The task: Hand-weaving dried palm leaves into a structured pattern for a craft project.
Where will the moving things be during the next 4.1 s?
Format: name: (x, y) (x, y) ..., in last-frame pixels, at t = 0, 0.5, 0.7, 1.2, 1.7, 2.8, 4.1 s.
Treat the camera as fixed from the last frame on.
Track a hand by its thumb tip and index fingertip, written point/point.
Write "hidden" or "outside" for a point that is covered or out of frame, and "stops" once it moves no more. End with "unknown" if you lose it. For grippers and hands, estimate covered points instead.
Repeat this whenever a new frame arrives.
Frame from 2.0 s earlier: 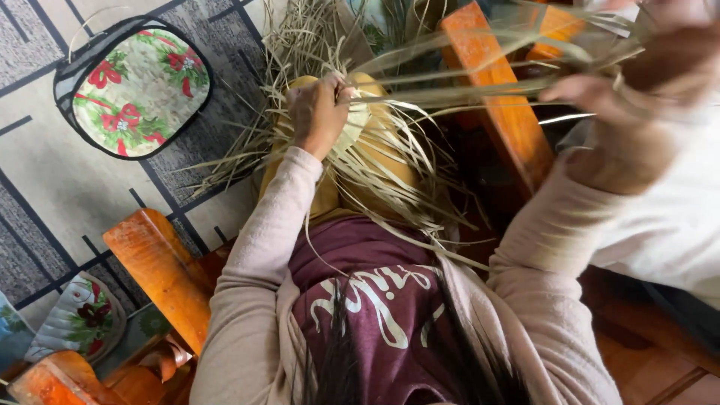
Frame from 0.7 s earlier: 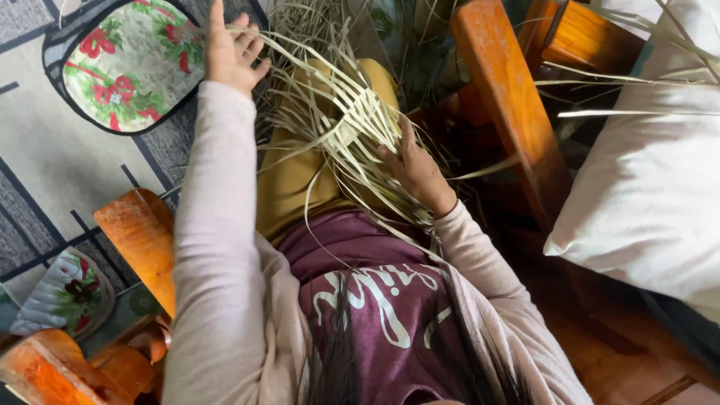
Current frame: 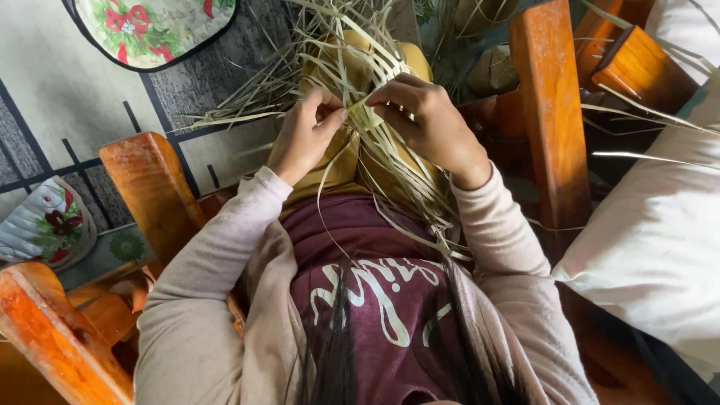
left hand: (348, 114)/(345, 108) (349, 123)/(351, 116) (353, 126)/(355, 118) (360, 124)/(347, 131) (357, 120)/(352, 122) (366, 120)/(352, 128) (358, 111)/(358, 115)
right hand: (373, 110)/(366, 104) (361, 141)/(361, 136) (363, 124)/(361, 127) (348, 104)/(360, 114) (353, 122)/(370, 123) (355, 107)/(364, 119) (364, 136)/(385, 146)

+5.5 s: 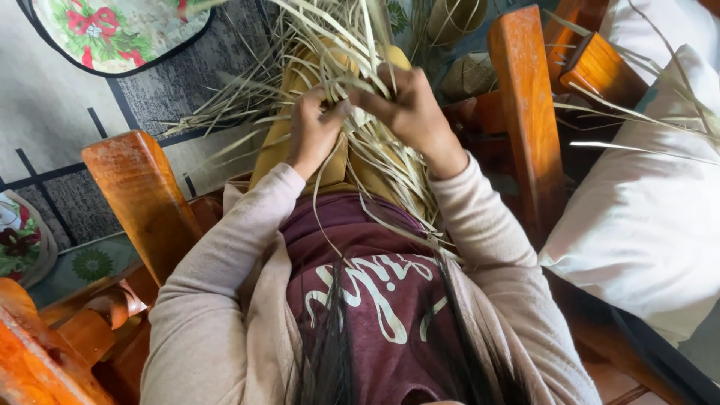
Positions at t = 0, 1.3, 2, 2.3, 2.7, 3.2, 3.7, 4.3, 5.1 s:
partly woven palm leaf panel: (356, 107) (366, 107) (381, 108) (376, 98) (371, 81) (368, 86) (377, 83) (375, 84) (367, 99)
left hand: (352, 100)/(354, 96) (357, 100)/(356, 88) (370, 111)/(358, 118) (380, 49)/(377, 40) outside (321, 88)/(320, 93) (334, 97)/(327, 100) (329, 86)/(321, 81) (362, 149)/(340, 141)
right hand: (346, 102)/(363, 110) (369, 118)/(377, 111) (376, 71)/(372, 62) (383, 129)/(396, 106) (437, 149)/(441, 154) (470, 213)/(457, 244) (346, 134)/(336, 127) (468, 189)/(461, 191) (438, 124)/(429, 115)

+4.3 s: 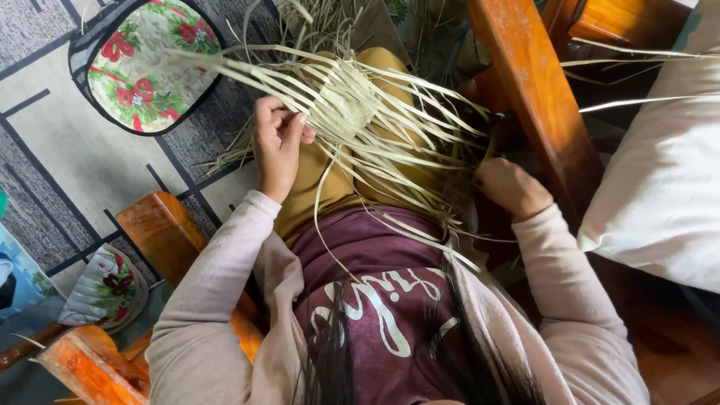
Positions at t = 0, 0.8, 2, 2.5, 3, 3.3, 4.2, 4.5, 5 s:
partly woven palm leaf panel: (344, 101) (342, 118) (350, 137) (375, 131) (366, 120) (365, 117) (366, 106) stops
left hand: (300, 116)/(292, 113) (346, 167)/(332, 160) (354, 125)/(359, 111) (354, 130)/(363, 125) (355, 138)/(344, 99) (346, 137)/(357, 117) (349, 134)/(359, 129) (353, 134)/(363, 127) (348, 132)/(360, 122)
right hand: (480, 178)/(474, 182) (413, 128)/(414, 115) (398, 198)/(379, 175) (401, 218)/(405, 129) (361, 203)/(366, 135) (362, 199)/(360, 143) (370, 147)/(380, 107) (362, 156)/(367, 115) (387, 119)/(389, 95)

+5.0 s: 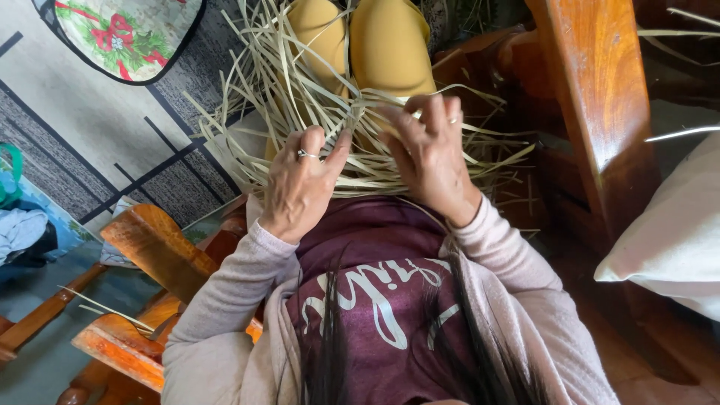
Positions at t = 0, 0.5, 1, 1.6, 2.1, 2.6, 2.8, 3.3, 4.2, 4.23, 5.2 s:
partly woven palm leaf panel: (349, 121) (349, 119) (351, 115) (330, 148) (324, 152) (342, 151) (345, 149) (348, 155) (357, 142) (356, 139) (355, 149)
left hand: (331, 152)/(344, 140) (329, 150)/(342, 142) (337, 144)/(347, 117) (314, 154)/(303, 124) (296, 192)/(293, 175) (311, 180)/(315, 173) (311, 180)/(315, 175) (315, 183)/(320, 180) (317, 153)/(313, 153) (315, 152)/(311, 154) (296, 181)/(302, 174)
right hand: (377, 141)/(379, 112) (371, 132)/(370, 132) (381, 125)/(375, 116) (437, 175)/(429, 144) (414, 200)/(427, 166) (337, 212)/(346, 210) (339, 210)/(346, 207) (343, 210)/(346, 206) (419, 200)/(428, 178) (425, 197)/(434, 175) outside

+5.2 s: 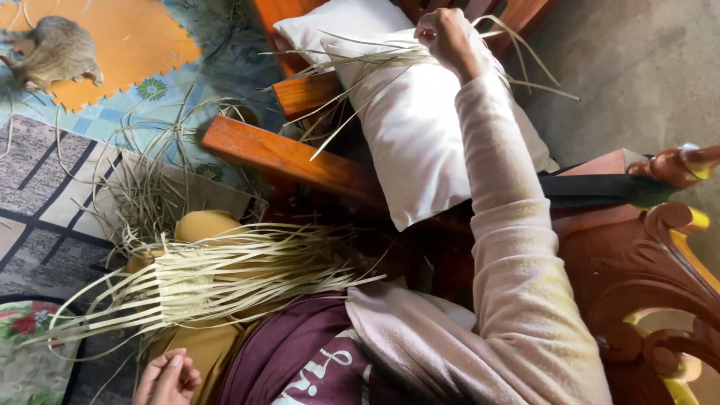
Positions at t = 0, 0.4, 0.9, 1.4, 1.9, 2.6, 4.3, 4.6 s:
partly woven palm leaf panel: (186, 283) (186, 283) (186, 283) (186, 283) (186, 283) (140, 293) outside outside
single long palm leaf strip: hidden hidden hidden hidden (352, 22) (233, 168) outside outside
left hand: (177, 360)/(183, 353) (181, 357)/(186, 350) (193, 357)/(198, 349) (187, 359)/(195, 352) (176, 356)/(177, 346) (134, 344)/(111, 326) outside outside
right hand: (421, 37)/(417, 38) (430, 42)/(422, 48) (404, 42)/(405, 43) (395, 42)/(395, 37) (176, 72)/(159, 66) (141, 342)/(146, 334) (128, 235)/(147, 235) outside

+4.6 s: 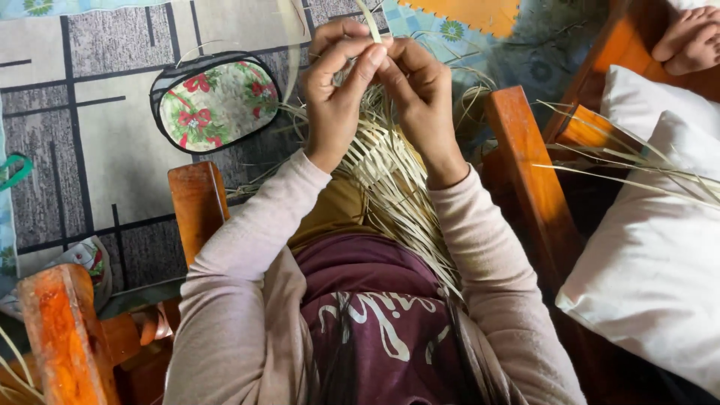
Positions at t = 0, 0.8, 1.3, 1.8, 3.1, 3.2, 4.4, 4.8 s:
partly woven palm leaf panel: (371, 155) (371, 155) (371, 155) (386, 149) (377, 150) (378, 157) (397, 160) (393, 159)
single long palm leaf strip: (371, 27) (346, 69) (347, 107) (230, 129) (408, 136) (408, 155) (428, 149) (430, 186)
left hand: (376, 52)/(381, 44) (341, 84)/(346, 81) (325, 125)/(323, 136) (112, 183)/(109, 170) (356, 193)/(354, 192) (360, 252)/(352, 251) (269, 247)/(276, 253) (301, 214)/(310, 213)
right hand: (376, 60)/(365, 57) (342, 112)/(328, 101) (392, 84)/(384, 92) (490, 84)/(484, 84) (391, 121)/(370, 117) (436, 104)/(414, 102) (477, 100)/(464, 94) (465, 97)/(448, 91)

